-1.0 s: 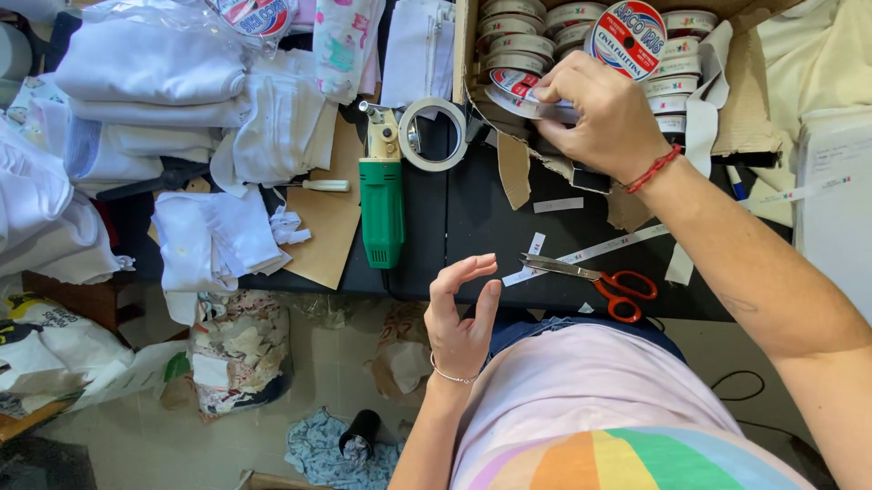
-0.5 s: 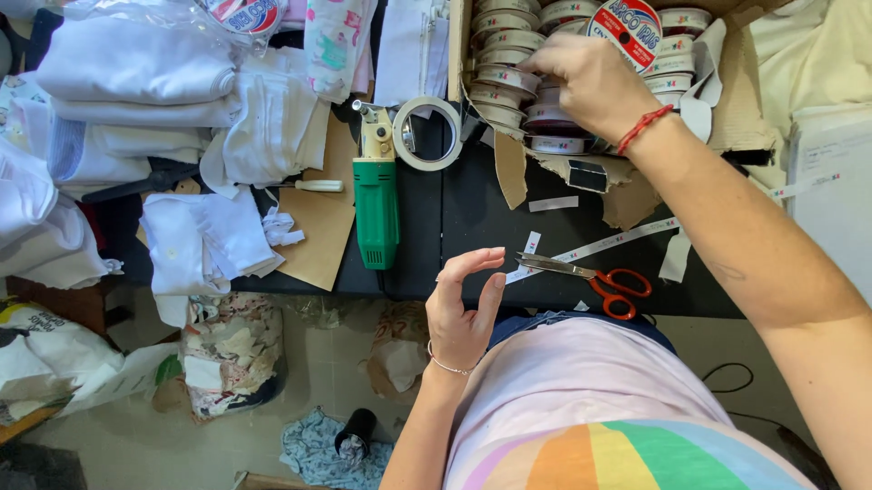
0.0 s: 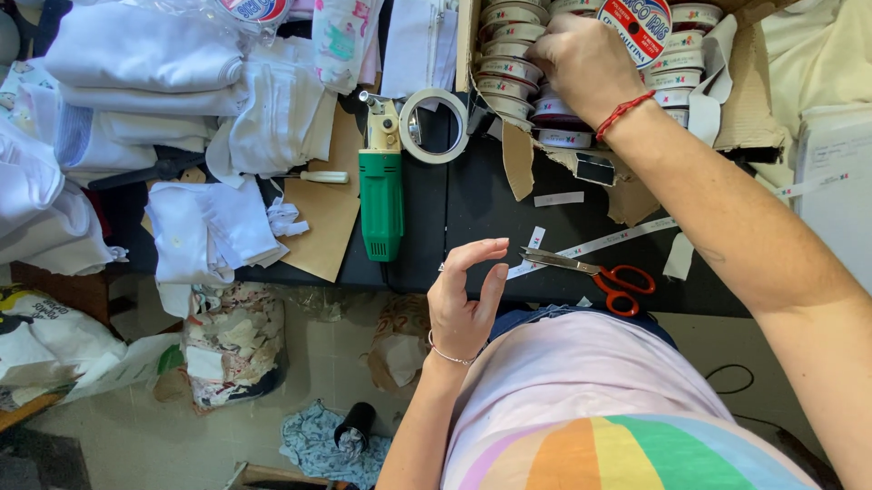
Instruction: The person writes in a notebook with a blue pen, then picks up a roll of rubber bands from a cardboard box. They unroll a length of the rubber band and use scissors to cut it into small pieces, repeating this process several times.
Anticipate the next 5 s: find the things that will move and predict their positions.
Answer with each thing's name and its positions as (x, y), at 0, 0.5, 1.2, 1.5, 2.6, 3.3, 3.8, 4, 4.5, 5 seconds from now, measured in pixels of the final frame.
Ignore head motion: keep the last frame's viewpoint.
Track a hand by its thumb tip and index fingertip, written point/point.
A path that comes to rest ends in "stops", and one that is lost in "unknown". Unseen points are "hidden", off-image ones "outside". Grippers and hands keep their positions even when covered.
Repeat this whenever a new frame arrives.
red-handled scissors: (597, 274) (597, 274) (597, 274) (597, 274) (601, 276) (651, 342) (587, 318) (584, 312) (586, 310) (601, 273)
white label ribbon roll with red side: hidden (551, 208) (572, 322) (575, 322) (520, 282) (524, 304) (527, 307) (525, 307) (521, 301) (557, 321)
left hand: (499, 267)/(494, 250) (521, 268)/(490, 231) (572, 323)/(569, 305) (571, 333)/(571, 307) (525, 286)/(524, 280) (527, 298)/(523, 291) (531, 305)/(532, 297) (528, 305)/(531, 298) (523, 304)/(525, 295) (554, 318)/(560, 307)
right hand: (542, 53)/(529, 54) (596, 223)/(605, 227) (634, 251)/(626, 259) (640, 239)/(649, 237) (611, 304)/(611, 270) (657, 379)/(643, 357) (588, 345)/(586, 336) (584, 343)/(585, 331) (582, 354)/(585, 320) (626, 281)/(624, 266)

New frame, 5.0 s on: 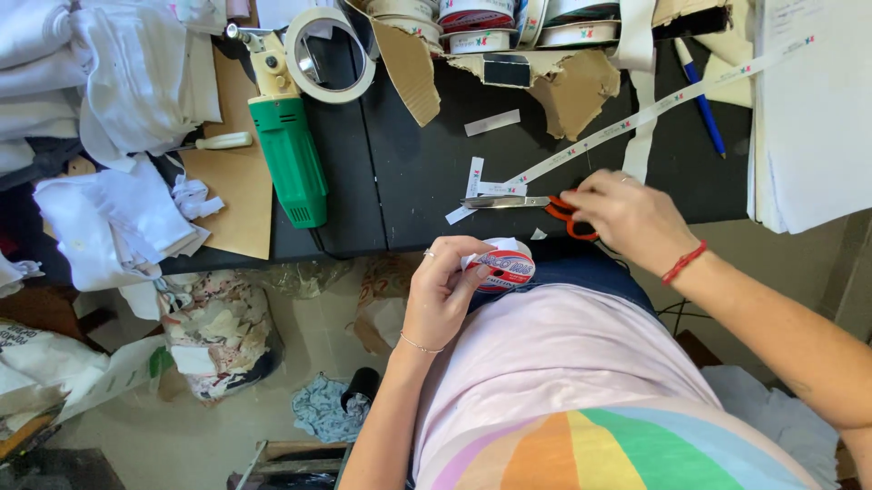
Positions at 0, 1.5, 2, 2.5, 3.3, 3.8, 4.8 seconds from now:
white label ribbon roll with red side: (500, 265) (494, 212) outside outside outside outside hidden
white label ribbon roll with red side: hidden hidden hidden hidden outside (433, 205) (473, 235)
left hand: (487, 264)/(491, 251) (476, 285)/(427, 236) (410, 273)/(373, 239) (402, 238)/(386, 204) (382, 230)/(379, 209) (435, 228)/(391, 173) (468, 241)/(461, 214)
right hand: (574, 208)/(570, 192) (519, 228)/(510, 190) outside outside outside (488, 192)/(492, 183) (587, 184)/(587, 173)

